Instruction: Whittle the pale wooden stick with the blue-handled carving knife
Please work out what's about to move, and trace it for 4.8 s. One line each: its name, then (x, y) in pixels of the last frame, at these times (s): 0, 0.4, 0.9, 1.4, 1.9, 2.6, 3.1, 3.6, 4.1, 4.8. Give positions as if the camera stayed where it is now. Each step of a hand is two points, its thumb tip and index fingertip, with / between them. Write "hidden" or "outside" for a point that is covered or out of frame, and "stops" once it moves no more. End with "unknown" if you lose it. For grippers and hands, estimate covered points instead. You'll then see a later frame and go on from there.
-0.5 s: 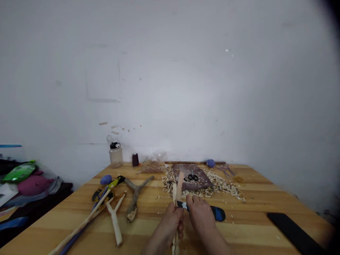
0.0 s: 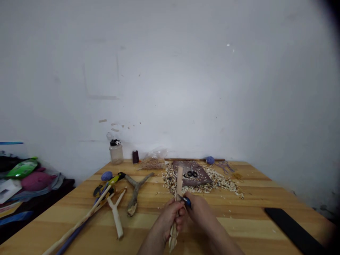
blue-handled carving knife: (189, 203) (198, 205) (200, 204) (199, 206) (196, 208) (199, 203) stops
right hand: (187, 202)/(184, 203) (190, 200)/(188, 199) (194, 201)/(189, 198) (194, 200)/(189, 199) (189, 203)/(186, 202) (192, 201)/(190, 200) (195, 199)/(191, 198) (195, 198)/(191, 197) (194, 197)/(190, 196) (191, 199)/(190, 201)

